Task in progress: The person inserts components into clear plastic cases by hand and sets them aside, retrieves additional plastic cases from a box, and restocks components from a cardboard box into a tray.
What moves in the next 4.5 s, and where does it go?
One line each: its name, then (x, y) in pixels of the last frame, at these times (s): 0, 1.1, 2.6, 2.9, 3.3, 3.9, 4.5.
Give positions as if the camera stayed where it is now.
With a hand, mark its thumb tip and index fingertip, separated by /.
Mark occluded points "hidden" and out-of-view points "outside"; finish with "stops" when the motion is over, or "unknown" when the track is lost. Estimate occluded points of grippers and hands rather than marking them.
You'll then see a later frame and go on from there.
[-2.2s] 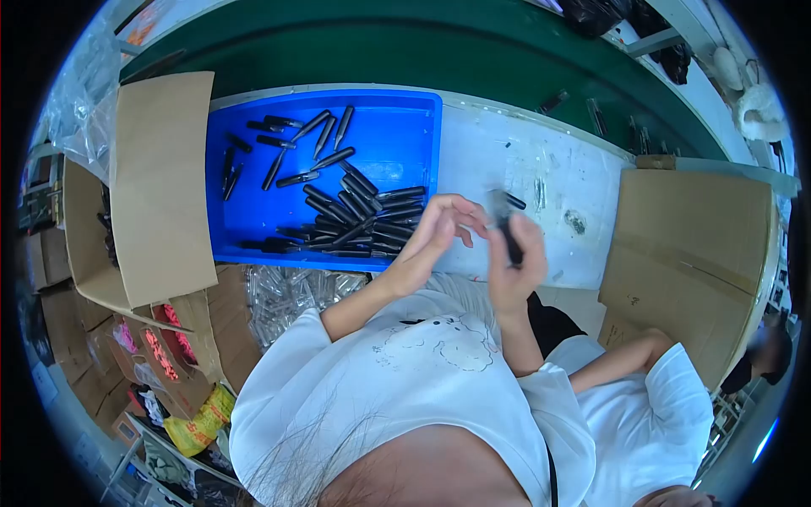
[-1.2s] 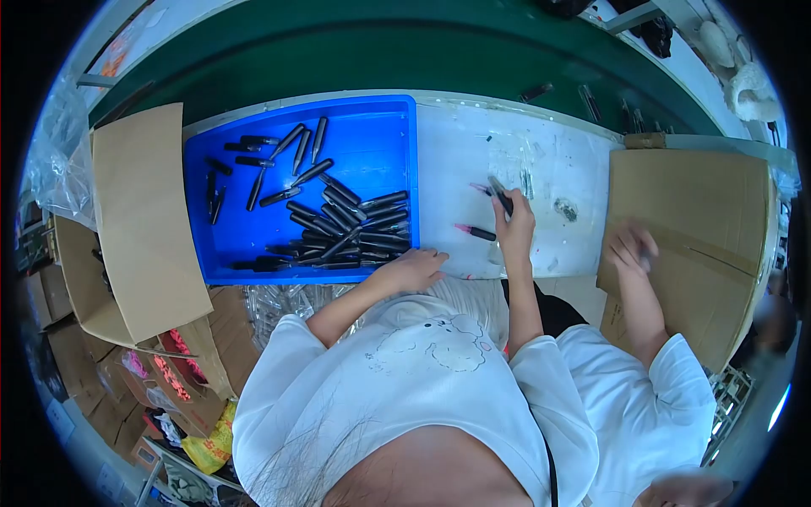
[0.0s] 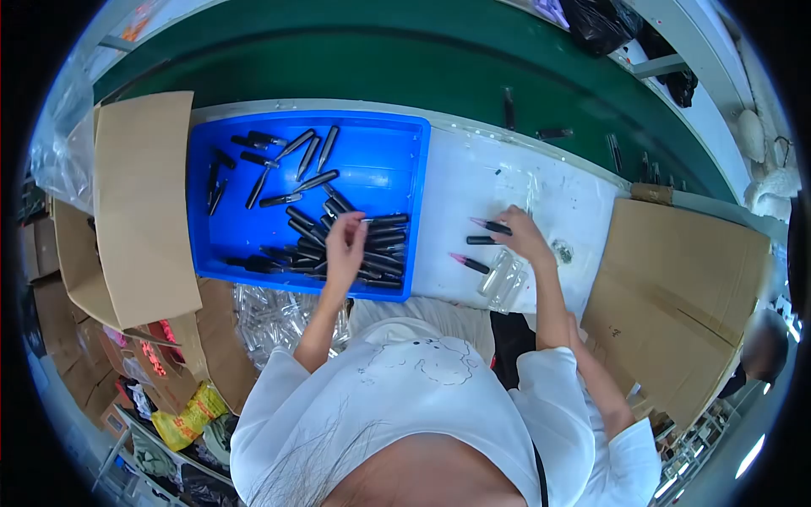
black pen with pink tip: (492, 227) (582, 315) (386, 389) (396, 378) (410, 363) (427, 377) (462, 352)
bunch of clear plastic cases: (498, 274) (502, 276) (382, 340) (386, 341) (396, 334) (410, 365) (442, 355)
left hand: (364, 225)/(364, 218) (499, 270)/(492, 262) (379, 358)/(380, 349) (381, 345)/(373, 318) (394, 347)/(385, 284) (399, 387)/(400, 332) (435, 372)/(421, 338)
right hand: (495, 237)/(497, 226) (599, 318)/(610, 299) (402, 364)/(410, 344) (410, 360)/(416, 335) (425, 353)/(426, 325) (419, 367)/(425, 357) (451, 346)/(462, 345)

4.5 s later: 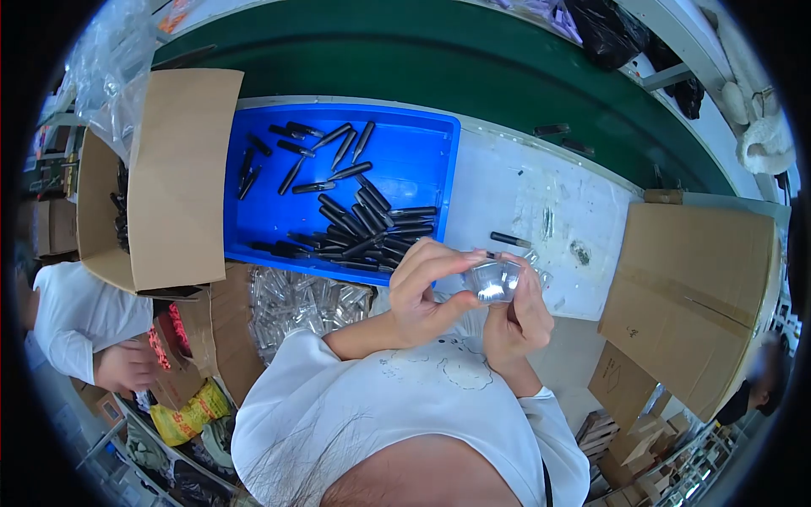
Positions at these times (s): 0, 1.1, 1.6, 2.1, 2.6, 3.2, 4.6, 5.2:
black pen with clear cap: (509, 240) (509, 240) (509, 240) (509, 240) (509, 240) (509, 225) (542, 91) (551, 122)
black pen with pink tip: (507, 276) (580, 111) (571, 112) (555, 54) (581, 113) stops
black pen with pink tip: (496, 247) (496, 247) (496, 247) (496, 247) (496, 247) (496, 247) (496, 247) (501, 218)
bunch of clear plastic cases: (488, 279) (533, 109) (532, 123) (468, 98) (436, 129) (438, 193) (447, 207) (436, 212)
left hand: (480, 301)/(469, 259) (569, 125)/(548, 90) (554, 130)/(545, 109) (485, 93)/(458, 80) (451, 118)/(422, 109) (458, 178)/(436, 166) (427, 168)/(455, 176) (400, 167)/(444, 170)
right hand: (492, 284)/(508, 265) (564, 145)/(568, 120) (555, 146)/(561, 118) (535, 78)/(541, 67) (548, 129)/(553, 135) (511, 234)/(514, 220) (534, 110)/(545, 98) (497, 222)/(501, 217)

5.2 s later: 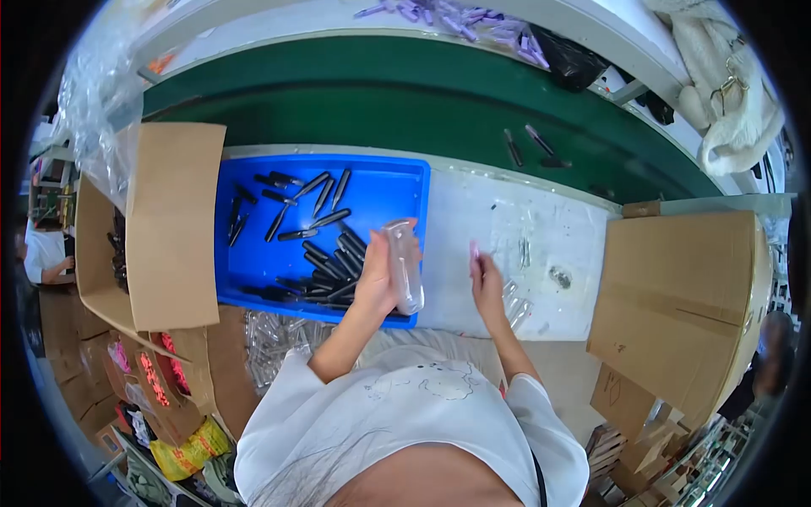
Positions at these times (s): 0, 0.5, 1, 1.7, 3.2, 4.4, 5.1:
black pen with pink tip: (476, 260) (464, 324) (410, 333) (434, 327) (537, 152) stops
bunch of clear plastic cases: (404, 266) (390, 326) (373, 350) (396, 335) (329, 271) (316, 303) (366, 290)
black pen: hidden hidden hidden hidden hidden (348, 314) (397, 285)
left hand: (369, 228)/(411, 226) (342, 297)/(398, 278) (334, 339)/(378, 319) (395, 334)/(389, 323) (301, 250)/(309, 251) (290, 294)/(303, 285) (351, 290)/(358, 283)
right hand: (471, 265)/(475, 259) (455, 355)/(464, 320) (402, 365)/(406, 343) (416, 347)/(423, 320) (409, 171)/(411, 164) (348, 316)/(339, 292) (398, 298)/(394, 259)

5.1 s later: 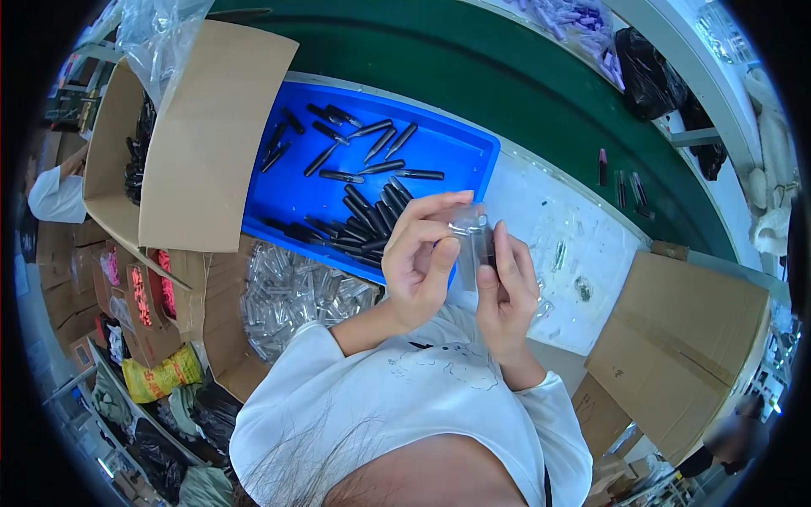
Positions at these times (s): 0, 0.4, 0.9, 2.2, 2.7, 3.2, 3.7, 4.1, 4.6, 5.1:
bunch of clear plastic cases: (469, 247) (448, 190) (438, 198) (426, 246) (340, 232) (352, 240) (377, 259) (433, 266) (515, 221) (460, 169)
black pen: (489, 250) (569, 137) (622, 180) stops
black pen: hidden hidden hidden (535, 233) (585, 256) (593, 298) stops
black pen: hidden hidden hidden hidden (433, 230) (433, 230) (427, 233) (451, 276) (547, 216) (569, 136)
left hand: (455, 243)/(458, 237) (419, 170)/(428, 172) (409, 181)/(415, 190) (384, 241)/(388, 241) (300, 222)/(309, 230) (313, 229)/(321, 234) (345, 244)/(353, 251) (404, 263)/(413, 256) (500, 218)/(501, 217) (431, 155)/(431, 164)
right hand: (485, 263)/(498, 221) (566, 143)/(574, 130) (484, 149)/(487, 136) (536, 250)/(542, 227) (582, 260)/(591, 258) (555, 231)/(563, 221) (433, 231)/(436, 223) (458, 289)/(468, 271) (514, 252)/(526, 221) (561, 144)/(570, 137)

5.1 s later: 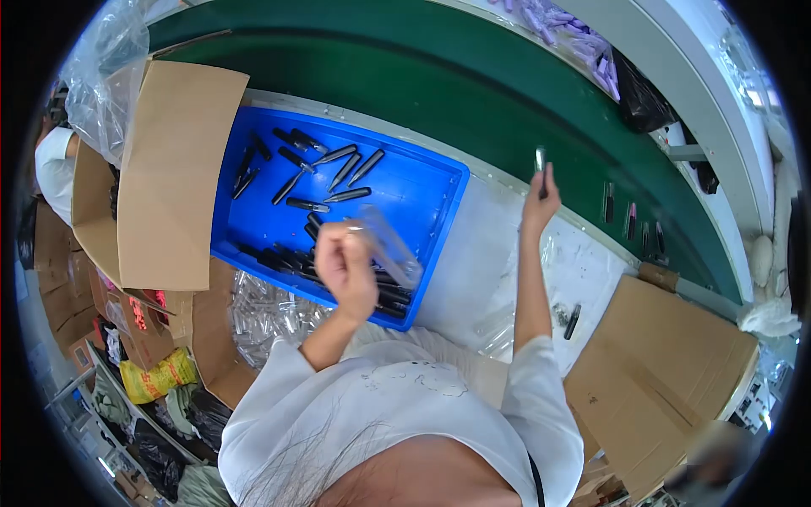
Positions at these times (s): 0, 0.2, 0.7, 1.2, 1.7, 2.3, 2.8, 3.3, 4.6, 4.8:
bunch of clear plastic cases: (387, 246) (320, 253) (303, 294) (332, 309) (394, 346) (478, 285) (402, 245) (345, 279) (301, 319) (310, 312)
black pen: (541, 174) (571, 183) (620, 223) stops
black pen: hidden (389, 271) (359, 283) (350, 389) (376, 399) (488, 285) (571, 169) (586, 202) stops
left hand: (351, 236)/(357, 240) (277, 247)/(290, 251) (272, 284)/(283, 289) (299, 293)/(308, 299) (372, 346)/(386, 332) (475, 287)/(473, 287) (368, 227)/(373, 237) (295, 274)/(311, 281) (263, 308)/(277, 310) (270, 298)/(286, 301)
right hand: (537, 174)/(548, 165) (565, 186)/(576, 178) (388, 290)/(384, 272) (410, 325)/(416, 276) (412, 357)/(420, 333) (487, 302)/(499, 259) (570, 171)/(581, 164) (350, 187)/(331, 167) (385, 255)/(388, 230) (386, 267)/(396, 242)

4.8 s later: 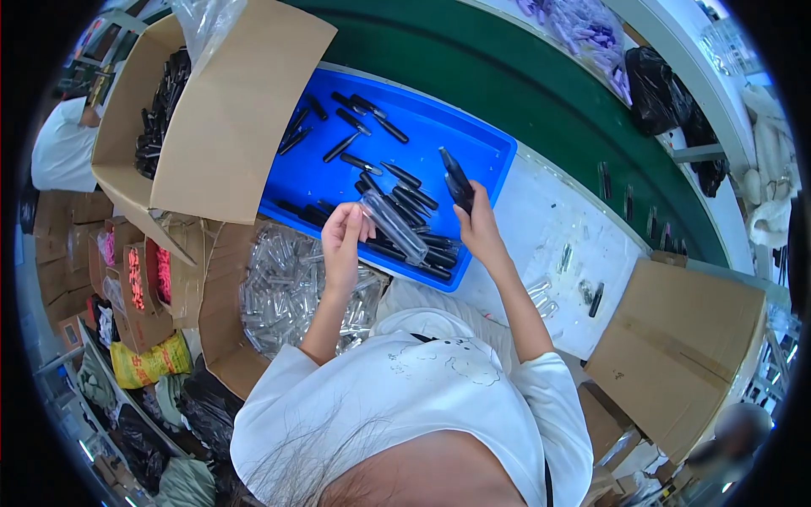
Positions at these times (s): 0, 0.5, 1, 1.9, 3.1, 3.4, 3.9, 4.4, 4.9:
bunch of clear plastic cases: (394, 227) (425, 226) (487, 230) (507, 172) (492, 177) (531, 193) hidden hidden hidden
black pen: (456, 180) (462, 220) (495, 239) (599, 160) (608, 173) stops
black pen: (457, 193) (452, 184) (452, 184) (452, 184) (498, 186) (529, 203) (596, 164) (601, 154) (592, 160)
clear plastic case: hidden hidden hidden hidden (555, 275) (555, 275) (557, 273) (549, 242) (521, 223)
left hand: (354, 209)/(368, 216) (396, 209)/(408, 215) (458, 225)/(469, 223) (477, 134)/(480, 144) (479, 169)/(484, 175) (522, 183)/(528, 189) (543, 295)/(543, 269) (530, 273)/(527, 255) (506, 257)/(501, 241)
right hand: (456, 205)/(468, 182) (480, 240)/(483, 215) (489, 254)/(512, 225) (597, 161)/(604, 157) (505, 197)/(513, 175) (533, 212)/(545, 192) (595, 167)/(601, 158) (598, 153)/(607, 147) (593, 175)/(596, 183)

